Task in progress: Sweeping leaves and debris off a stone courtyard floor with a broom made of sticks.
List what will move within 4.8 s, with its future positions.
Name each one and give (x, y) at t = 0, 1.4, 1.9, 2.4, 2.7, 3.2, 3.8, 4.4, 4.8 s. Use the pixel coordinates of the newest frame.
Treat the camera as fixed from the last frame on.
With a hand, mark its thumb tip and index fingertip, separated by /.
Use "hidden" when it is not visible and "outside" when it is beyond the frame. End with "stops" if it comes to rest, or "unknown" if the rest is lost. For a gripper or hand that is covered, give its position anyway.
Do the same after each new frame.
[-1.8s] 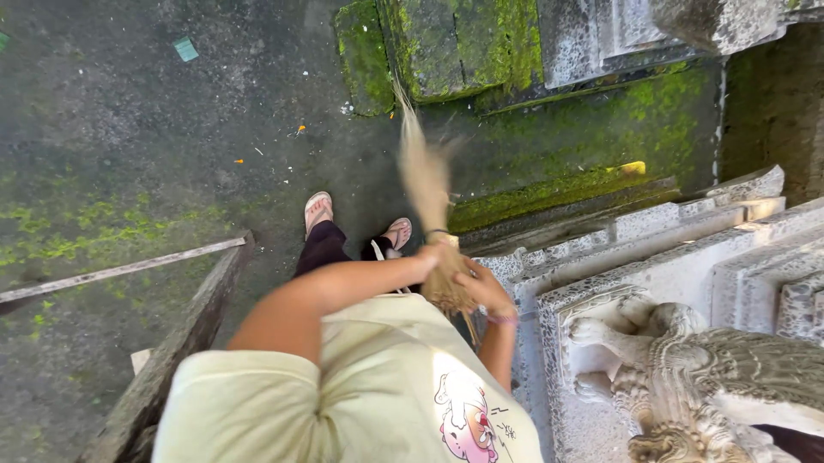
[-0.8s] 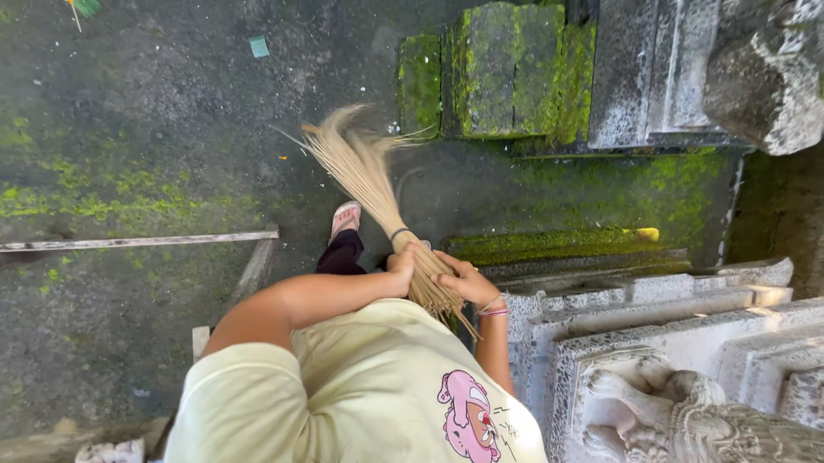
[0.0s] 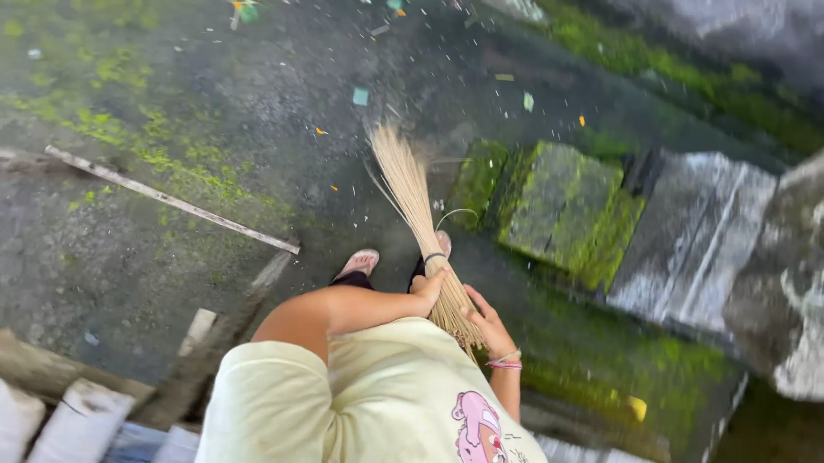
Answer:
stick broom: (420, 225) (432, 253) (466, 192) (415, 228) (463, 125) (359, 172) (436, 83) (472, 82) (611, 101)
left hand: (447, 268)/(435, 283) (516, 293)/(514, 292) (538, 280)/(538, 289) (498, 262)/(510, 268) (502, 194)/(511, 203) (442, 188)/(455, 200) (488, 167)/(496, 178) (531, 120)/(532, 140) (643, 165)/(613, 195)
right hand: (463, 311)/(461, 290) (472, 279)/(472, 283) (495, 241)/(496, 236) (453, 258)/(455, 244) (472, 174)/(484, 173) (399, 193)/(399, 200) (458, 137)/(460, 137) (497, 115)/(496, 128) (617, 144)/(604, 153)

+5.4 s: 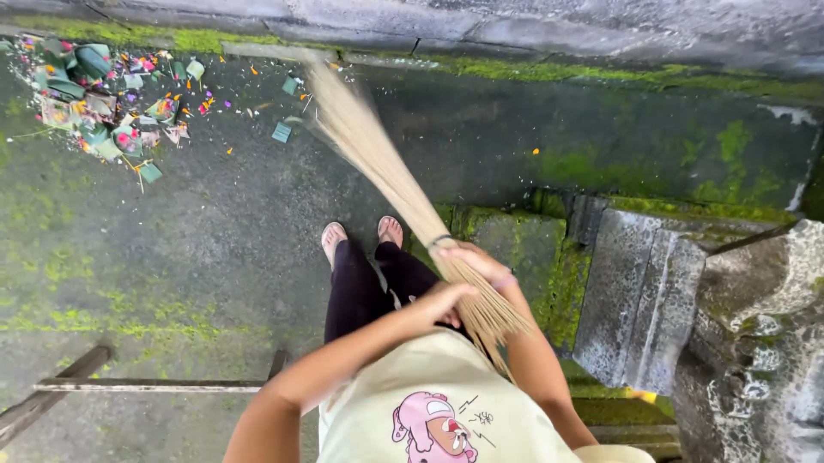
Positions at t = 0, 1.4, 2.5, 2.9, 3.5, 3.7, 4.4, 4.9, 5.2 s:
stick broom: (412, 206) (522, 243) (425, 250) (413, 224) (237, 205) (193, 200) (238, 162) (242, 154) (250, 172)
pile of leaves and flower debris: (103, 100) (103, 100) (103, 100) (103, 100) (103, 100) outside outside stops
left hand: (474, 289)/(474, 303) (508, 273)/(510, 288) (436, 271)/(454, 300) (465, 275)/(472, 293) (267, 232)/(300, 226) (268, 232)/(305, 226) (256, 190)/(282, 186) (313, 166)/(364, 189) (277, 162)/(318, 167)
right hand: (446, 252)/(439, 249) (517, 254)/(508, 262) (440, 252)/(438, 261) (422, 237)/(419, 254) (263, 216)/(266, 227) (230, 238)/(234, 253) (251, 177)/(256, 188) (200, 190)/(207, 206) (212, 187)/(225, 214)

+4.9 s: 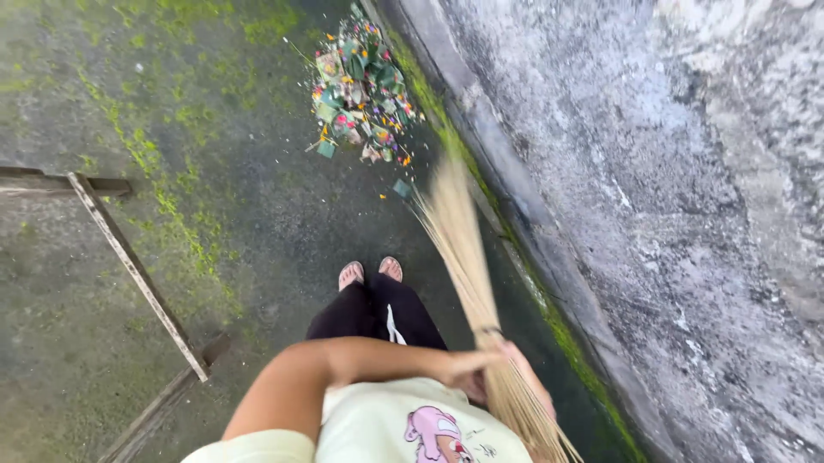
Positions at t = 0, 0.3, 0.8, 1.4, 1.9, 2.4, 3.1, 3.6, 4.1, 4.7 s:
stick broom: (478, 298) (466, 307) (406, 214) (371, 226) (309, 245) (361, 170) (259, 193) (341, 135) (366, 108) (236, 78)
pile of leaves and flower debris: (360, 93) (360, 93) (341, 117) (349, 79) (349, 79) (310, 65) (280, 46) (280, 46) (222, 15) (355, 55)
left hand: (504, 351)/(499, 382) (479, 314)/(488, 337) (439, 268)/(449, 272) (418, 284)/(428, 279) (349, 251)/(379, 254) (374, 204)/(398, 227) (291, 208)/(305, 218) (275, 212)/(285, 215) (265, 197)/(278, 201) (205, 138)/(224, 148)
right hand: (451, 304)/(436, 307) (454, 306)/(437, 322) (437, 254)/(417, 261) (399, 252)/(388, 269) (326, 255)/(332, 263) (373, 189)/(374, 203) (299, 214)/(302, 218) (355, 152)/(373, 159) (382, 125)/(391, 138) (251, 100)/(263, 115)

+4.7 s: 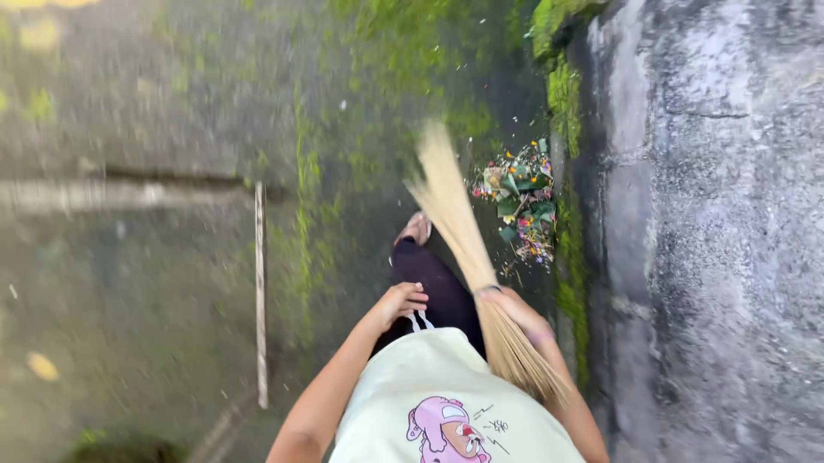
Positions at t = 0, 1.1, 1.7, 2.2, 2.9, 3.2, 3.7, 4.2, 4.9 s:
stick broom: (474, 260) (483, 192) (458, 94) (494, 187) (452, 223) (387, 307) (440, 310) (452, 386) (481, 370)
pile of leaves and flower debris: (520, 199) (520, 199) (520, 199) (545, 206) (546, 201) (520, 219) stops
left hand: (418, 286)/(423, 292) (317, 102)/(318, 110) (317, 69)/(318, 78) (330, 72)/(321, 81) (371, 76)/(365, 81) (378, 92)/(373, 98) (433, 130)/(429, 133) (435, 169)/(432, 171) (446, 390)/(410, 379)
right hand: (482, 293)/(477, 297) (471, 219)/(467, 227) (443, 105)/(447, 123) (478, 200)/(467, 205) (420, 224)/(427, 248) (359, 309)/(353, 318) (426, 303)/(422, 321) (420, 376)/(419, 392) (446, 373)/(445, 374)

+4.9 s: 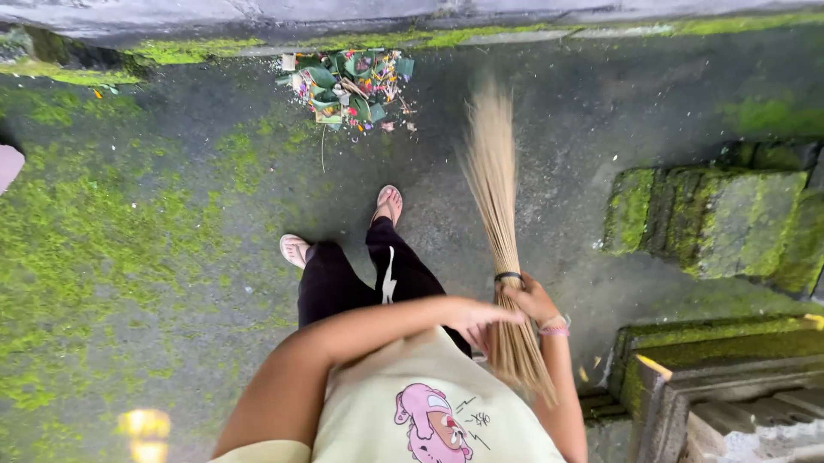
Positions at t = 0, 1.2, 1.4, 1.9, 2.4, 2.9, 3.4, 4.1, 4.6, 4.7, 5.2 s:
stick broom: (503, 242) (430, 226) (461, 232) (425, 213) (470, 255) (438, 246) (264, 321) (243, 270) (73, 332) (28, 358) (68, 255)
left hand: (515, 316)/(502, 330) (476, 299)/(483, 308) (520, 338)/(527, 340) (459, 278)/(470, 287) (506, 311)/(512, 325) (512, 370)/(519, 370) (396, 357)/(421, 358) (303, 303)/(311, 311) (142, 371)/(174, 361) (93, 385)/(128, 366) (119, 277)/(140, 282)
right hand: (502, 286)/(505, 270) (445, 259)/(449, 250) (480, 282)/(479, 264) (437, 239)/(444, 230) (484, 274)/(486, 271) (472, 300)/(471, 273) (303, 375)/(295, 344) (263, 292)/(271, 285) (113, 345)/(117, 323) (80, 364)/(82, 340) (89, 265)/(111, 266)

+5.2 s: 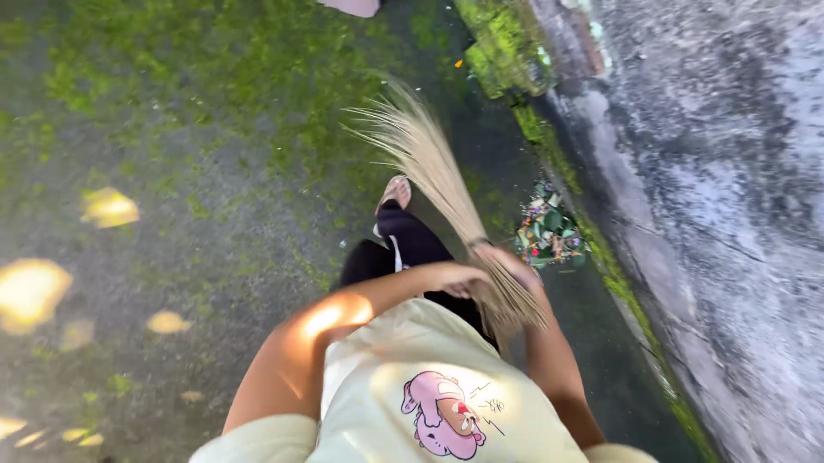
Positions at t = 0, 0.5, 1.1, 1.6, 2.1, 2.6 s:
stick broom: (461, 216) (482, 234) (433, 134) (492, 264) (458, 194) (502, 371)
left hand: (488, 280)/(482, 289) (499, 351)/(490, 359) (411, 185)/(416, 195) (423, 302)/(412, 307) (431, 231)/(425, 232) (437, 387)/(420, 384)
right hand: (478, 249)/(470, 252) (502, 285)/(498, 266) (412, 166)/(413, 166) (471, 284)/(471, 286) (441, 213)/(436, 221) (476, 402)/(472, 384)

